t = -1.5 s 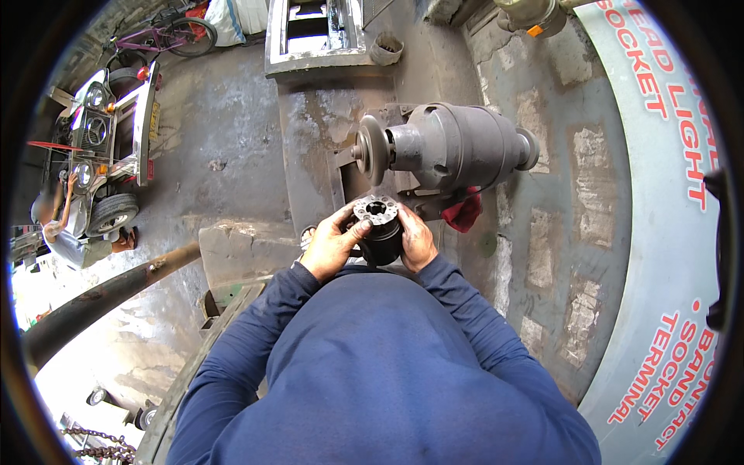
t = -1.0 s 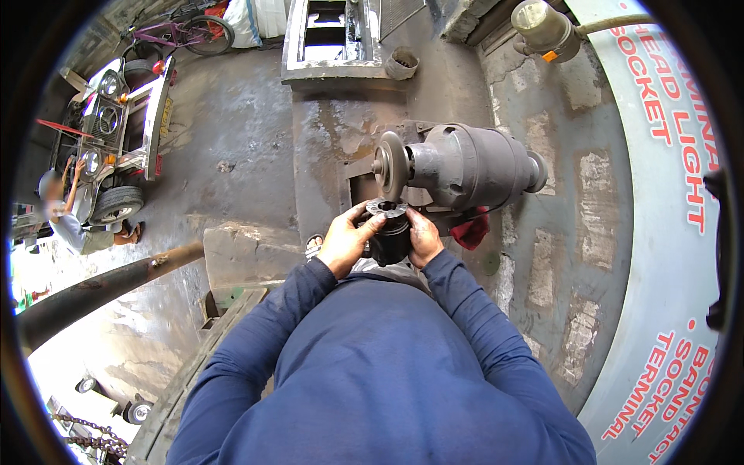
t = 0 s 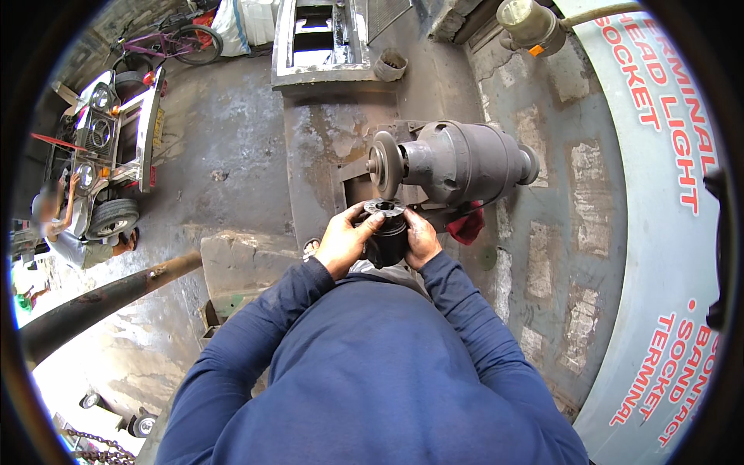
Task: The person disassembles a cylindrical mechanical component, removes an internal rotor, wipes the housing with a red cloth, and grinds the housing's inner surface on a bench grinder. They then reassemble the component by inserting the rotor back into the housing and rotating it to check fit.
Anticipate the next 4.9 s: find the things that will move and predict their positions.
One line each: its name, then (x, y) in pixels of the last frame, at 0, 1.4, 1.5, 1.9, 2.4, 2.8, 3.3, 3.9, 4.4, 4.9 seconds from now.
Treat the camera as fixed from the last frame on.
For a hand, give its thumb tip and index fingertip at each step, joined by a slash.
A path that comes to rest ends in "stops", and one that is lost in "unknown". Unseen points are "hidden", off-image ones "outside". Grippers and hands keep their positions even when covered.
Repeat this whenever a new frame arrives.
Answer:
black cylindrical motor housing with perforated end plate: (385, 232) (372, 349) (367, 368) (378, 427) outside outside outside outside outside outside
red and blue cloth: (466, 223) (454, 207) (453, 200) (454, 174) (339, 363) (331, 434) outside outside outside outside
left hand: (381, 214)/(379, 202) (394, 341)/(350, 348) (391, 357)/(346, 371) (391, 416)/(365, 433) outside outside outside outside outside outside
right hand: (401, 209)/(382, 204) (451, 210)/(455, 199) (452, 212)/(454, 194) (456, 185)/(449, 172) (339, 345)/(336, 344) (318, 425)/(314, 422) outside outside outside outside

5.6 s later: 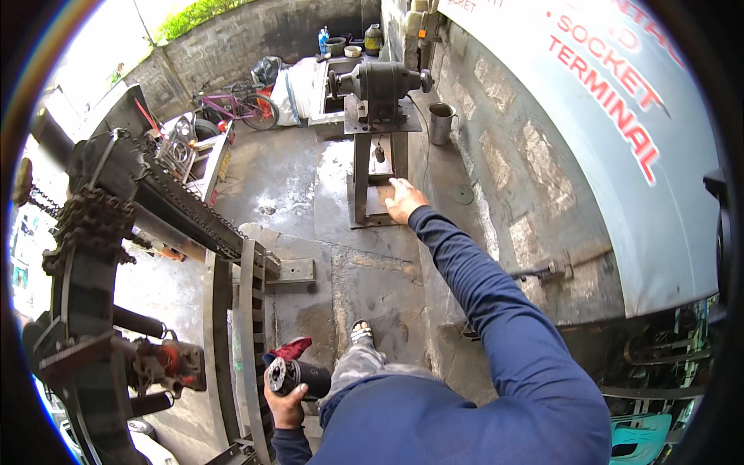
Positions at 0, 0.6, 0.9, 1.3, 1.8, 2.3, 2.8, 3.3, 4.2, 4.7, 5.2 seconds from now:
black cylindrical motor housing with perforated end plate: (299, 379) (315, 301) (321, 320) (343, 432) outside outside outside hidden hidden hidden hidden
red and blue cloth: (288, 350) (299, 284) (297, 307) (315, 410) outside outside outside outside hidden hidden hidden
left hand: (304, 386)/(283, 362) (313, 304)/(289, 296) (320, 323)/(295, 320) (353, 425)/(322, 436) outside outside outside unknown
right hand: (387, 201)/(393, 179) (393, 147)/(383, 127) (402, 148)/(391, 130) (370, 156)/(369, 157) (304, 369)/(305, 364) outside outside outside unknown

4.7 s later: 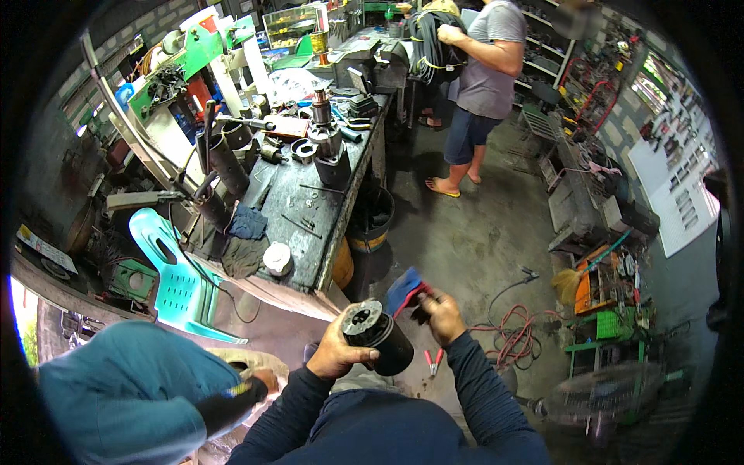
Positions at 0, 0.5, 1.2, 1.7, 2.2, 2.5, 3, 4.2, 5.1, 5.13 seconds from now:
black cylindrical motor housing with perforated end plate: (378, 337) (322, 148) (322, 55) (313, 74) (315, 92) (313, 96) (319, 96) (314, 90) (314, 97) (312, 97)
red and blue cloth: (408, 293) (384, 143) hidden hidden (310, 88) stops
left hand: (377, 356)/(372, 306) (321, 152)/(293, 138) (341, 50)/(288, 43) (304, 178)/(290, 188) (321, 189)/(309, 207) (322, 190)/(311, 206) (312, 195)/(301, 207) (331, 99)/(302, 86) (331, 105)/(312, 96) (331, 106)/(311, 96)
right hand: (420, 297)/(414, 295) (389, 129)/(389, 130) (335, 59)/(309, 58) (330, 75)/(303, 77) (325, 110)/(306, 93) (326, 114)/(308, 96) (325, 117)/(314, 95) (336, 91)/(314, 80) (333, 94)/(317, 94) (332, 95)/(317, 94)

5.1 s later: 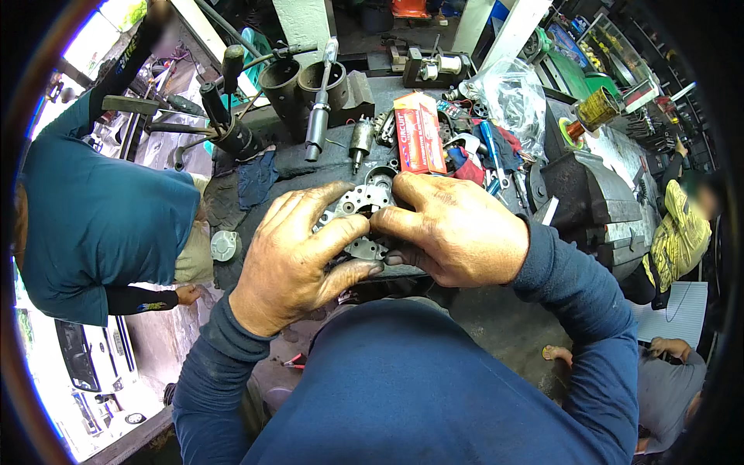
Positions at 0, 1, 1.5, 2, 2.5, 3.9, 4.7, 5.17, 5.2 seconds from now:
black cylindrical motor housing with perforated end plate: (365, 221) (364, 226) (368, 227) (370, 215) (380, 214) (367, 219) (374, 218) stops
left hand: (361, 271)/(361, 222) (359, 276)/(358, 231) (354, 275)/(358, 233) (370, 260)/(359, 185) (393, 258)/(374, 155) (394, 259)/(336, 158) (352, 240)/(385, 202) (354, 244)/(376, 205) (353, 245)/(375, 206)
right hand: (399, 255)/(384, 224) (407, 257)/(376, 228) (403, 261)/(380, 234) (411, 229)/(401, 186) (409, 214)/(406, 172) (382, 208)/(381, 190) (399, 255)/(381, 207) (398, 259)/(380, 214) (398, 261)/(379, 214)

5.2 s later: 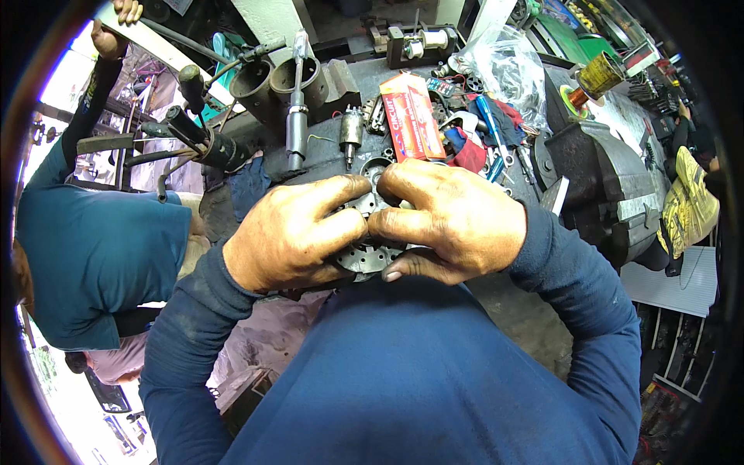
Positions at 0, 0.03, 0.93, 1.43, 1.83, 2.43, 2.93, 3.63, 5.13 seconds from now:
left hand: (350, 260)/(368, 218) (350, 261)/(367, 219) (376, 285)/(365, 241) (396, 267)/(364, 236) (376, 294)/(367, 257) (387, 291)/(377, 252) (389, 281)/(364, 163) (404, 274)/(363, 159) (349, 252)/(358, 233)
right hand: (398, 273)/(373, 228) (399, 275)/(371, 228) (400, 283)/(379, 230) (399, 288)/(384, 231) (396, 294)/(389, 250) (407, 286)/(391, 242) (429, 240)/(398, 191) (392, 234)/(367, 195) (375, 227)/(373, 199)

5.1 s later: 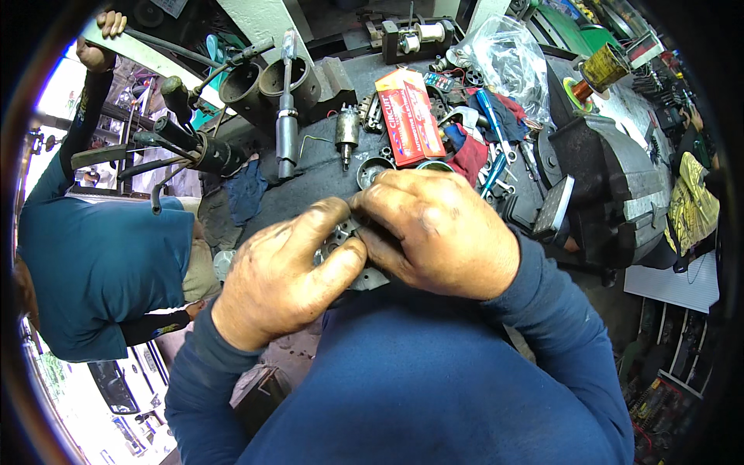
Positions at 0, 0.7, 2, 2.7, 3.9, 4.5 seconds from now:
left hand: (341, 264)/(349, 245) (334, 297)/(344, 260) (376, 286)/(358, 168) (383, 307)/(356, 203) (383, 283)/(345, 164) (381, 295)/(341, 173)
right hand: (366, 238)/(363, 209) (367, 242)/(369, 221) (392, 242)/(361, 206) (372, 211)/(364, 200) (377, 247)/(343, 216) (378, 247)/(341, 209)

